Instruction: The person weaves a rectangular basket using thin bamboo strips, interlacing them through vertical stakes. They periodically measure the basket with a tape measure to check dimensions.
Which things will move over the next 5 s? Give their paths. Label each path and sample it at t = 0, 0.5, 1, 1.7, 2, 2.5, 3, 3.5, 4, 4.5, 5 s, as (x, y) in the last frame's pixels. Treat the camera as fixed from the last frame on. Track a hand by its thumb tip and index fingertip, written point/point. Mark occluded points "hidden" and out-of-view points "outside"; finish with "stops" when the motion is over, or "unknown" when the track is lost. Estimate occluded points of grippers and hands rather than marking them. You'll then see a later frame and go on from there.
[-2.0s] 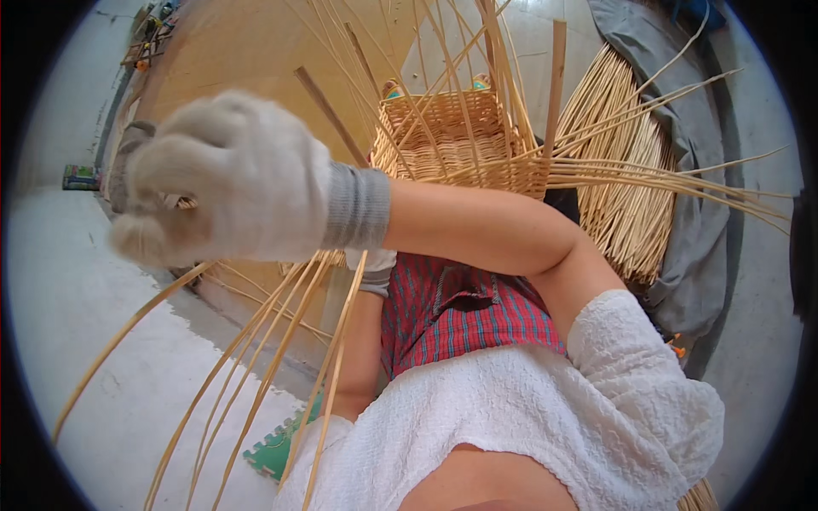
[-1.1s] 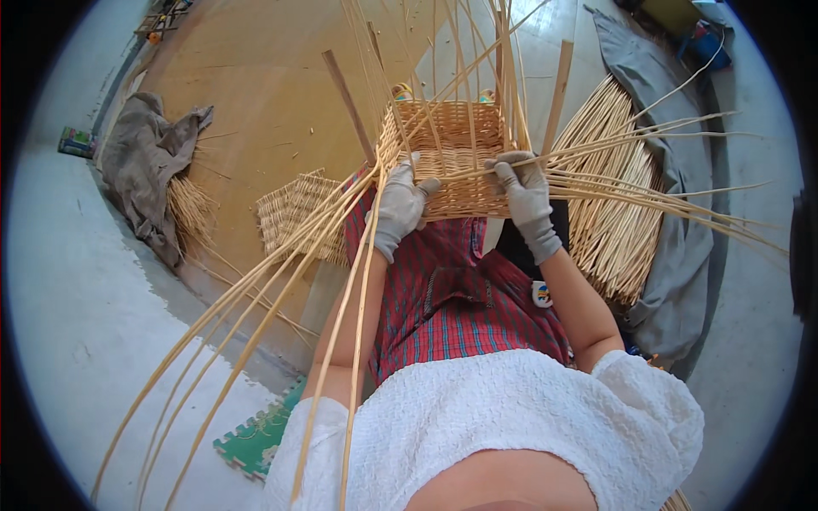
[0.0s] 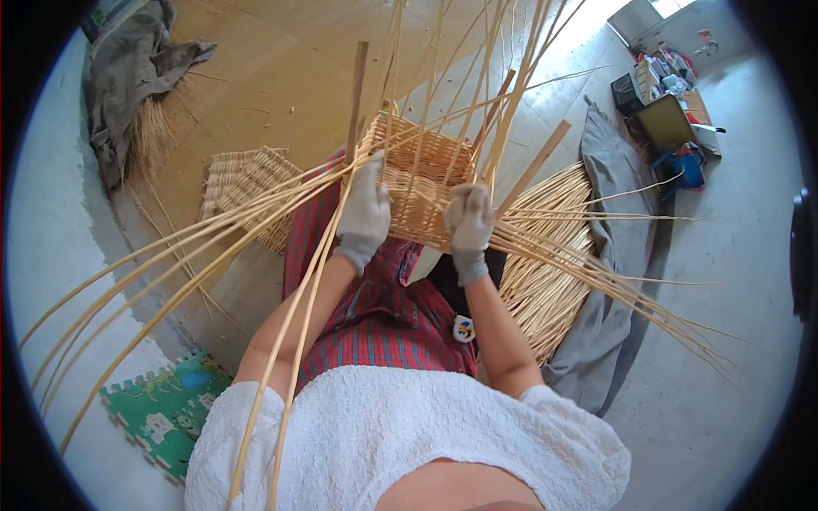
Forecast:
left hand: (391, 184)/(387, 159) (406, 179)/(410, 169) (454, 199)/(448, 197) (454, 192)/(446, 199) (456, 188)/(446, 198) (432, 212)/(437, 167) (414, 222)/(433, 193) (307, 187)/(303, 179) (306, 223)/(299, 209) (337, 197)/(329, 181) (330, 205)/(327, 185)
right hand: (480, 181)/(455, 184) (479, 185)/(439, 199) (524, 215)/(530, 210) (488, 125)/(505, 91) (497, 118)/(528, 76) (467, 229)/(477, 190) (456, 234)/(450, 191) (321, 299)/(312, 289) (247, 263)/(249, 254) (262, 243)/(266, 224) (279, 257)/(295, 241)

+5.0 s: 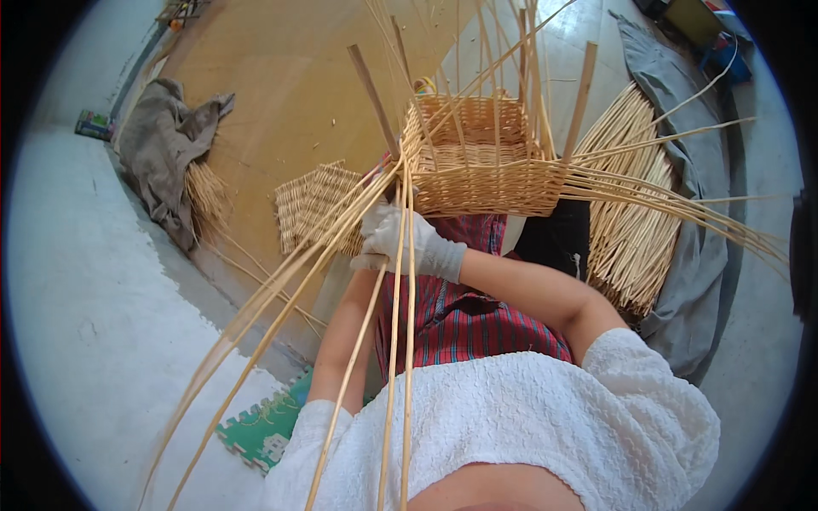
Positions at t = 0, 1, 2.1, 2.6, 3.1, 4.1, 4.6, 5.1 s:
left hand: (397, 207)/(388, 189) (404, 166)/(392, 139) (423, 165)/(401, 146) (427, 159)/(401, 141) (429, 186)/(413, 167) (444, 170)/(437, 152) (473, 150)/(468, 157) (479, 159)/(471, 163)
right hand: (358, 273)/(371, 253) (540, 145)/(515, 149) (415, 87)/(404, 78) (439, 78)/(468, 24) (513, 162)/(508, 154) (553, 165)/(557, 159) (464, 83)/(460, 52) (505, 96)/(528, 53)

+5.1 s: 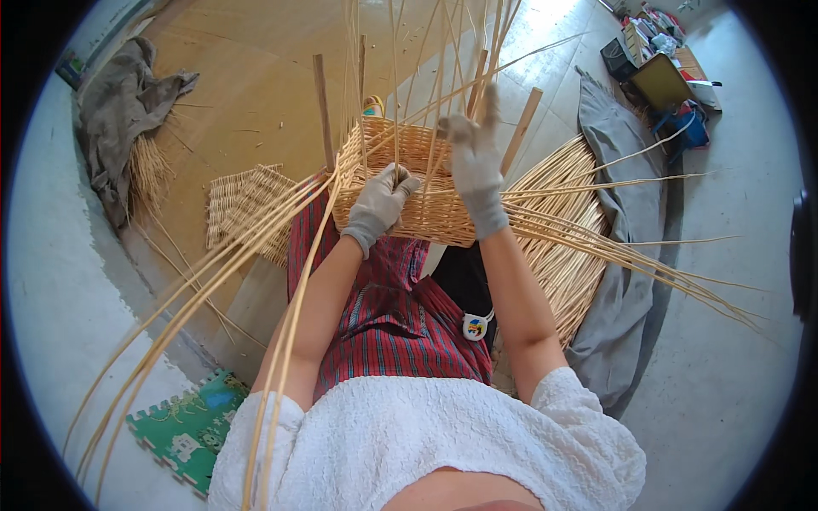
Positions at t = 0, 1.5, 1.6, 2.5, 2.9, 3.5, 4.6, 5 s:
left hand: (414, 184)/(406, 186) (462, 180)/(455, 191) (463, 194)/(458, 195) (394, 165)/(408, 166) (513, 83)/(518, 94) (330, 202)/(315, 189) (380, 176)/(388, 165) (384, 181)/(393, 168)
right hand: (453, 126)/(486, 91) (560, 126)/(581, 111) (584, 179)/(594, 169) (470, 188)/(489, 180) (470, 178)/(484, 181) (476, 164)/(511, 152) (403, 126)/(399, 111) (441, 154)/(459, 124)

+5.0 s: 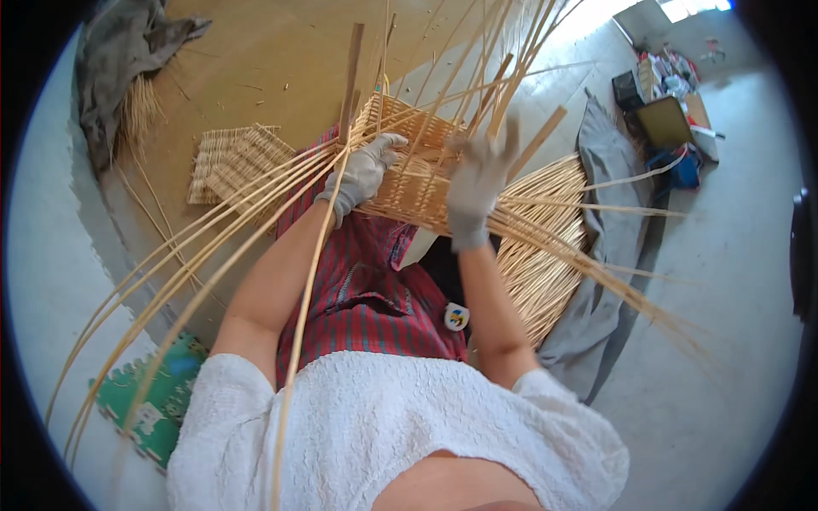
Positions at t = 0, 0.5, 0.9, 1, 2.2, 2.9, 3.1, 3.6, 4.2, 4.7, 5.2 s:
rectangular woven basket with stakes: (409, 166) (411, 165) (412, 161) (413, 162) (416, 162) (419, 166) (429, 165) (417, 156) (417, 161) (419, 158) (424, 158)
left hand: (392, 161)/(403, 150) (402, 147)/(390, 158) (406, 155)/(403, 163) (406, 154)/(404, 162) (428, 174)/(428, 162) (348, 163)/(334, 122) (364, 165)/(352, 120) (335, 133)/(350, 119) (375, 141)/(350, 121) (393, 171)/(394, 165) (433, 179)/(436, 154)
right hand: (463, 146)/(485, 121) (489, 186)/(481, 178) (490, 197)/(465, 192) (458, 204)/(434, 205) (463, 205)/(484, 173) (307, 325)/(326, 301) (318, 323)/(340, 298) (479, 174)/(466, 171) (446, 105)/(453, 84) (473, 201)/(477, 194) (506, 196)/(526, 182)

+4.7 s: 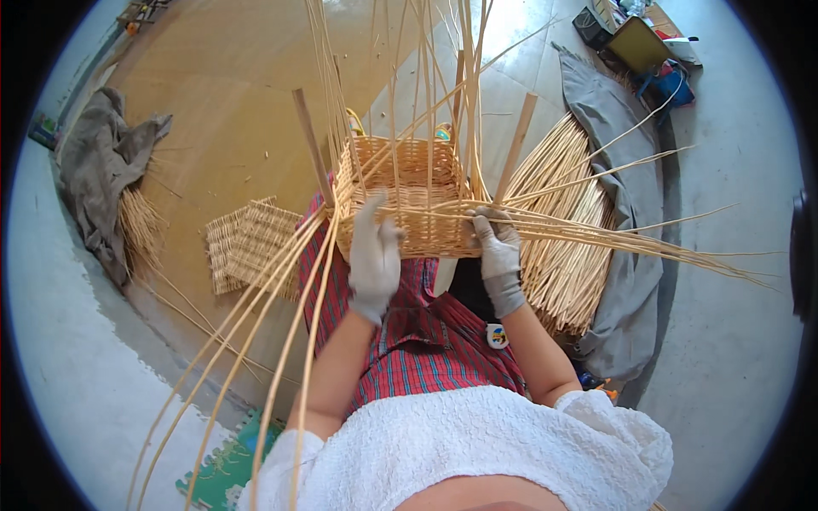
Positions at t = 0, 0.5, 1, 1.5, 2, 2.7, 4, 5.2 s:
left hand: (388, 221)/(387, 214) (430, 213)/(424, 188) (452, 242)/(456, 207) (336, 237)/(321, 204) (347, 245)/(328, 220) (384, 217)/(368, 187) (442, 186)/(433, 199) (309, 236)/(309, 238)
right hand: (477, 218)/(479, 209) (507, 205)/(522, 183) (511, 194)/(520, 171) (345, 136)/(404, 133) (341, 129)/(350, 101) (453, 199)/(453, 193) (468, 137)/(473, 107) (431, 244)/(443, 197)

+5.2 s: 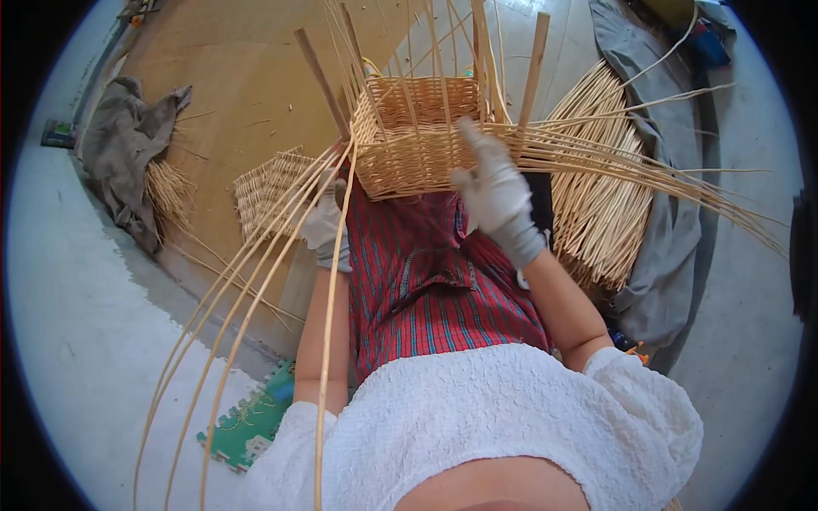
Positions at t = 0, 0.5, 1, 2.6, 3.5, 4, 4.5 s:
rectangular woven basket with stakes: (428, 138) (433, 138) (418, 130) (434, 130) (432, 130) (423, 130) (438, 121)
left hand: (329, 170)/(331, 173) (350, 144)/(334, 124) (387, 154)/(364, 137) (441, 125)/(438, 136) (490, 125)/(480, 124) (510, 159)/(505, 102) (468, 105)/(461, 98)
right hand: (456, 173)/(466, 123) (359, 317)/(370, 296) (462, 130)/(459, 122) (457, 57)/(459, 21) (535, 41)/outside (518, 164)/(516, 133) (495, 133)/(510, 116)

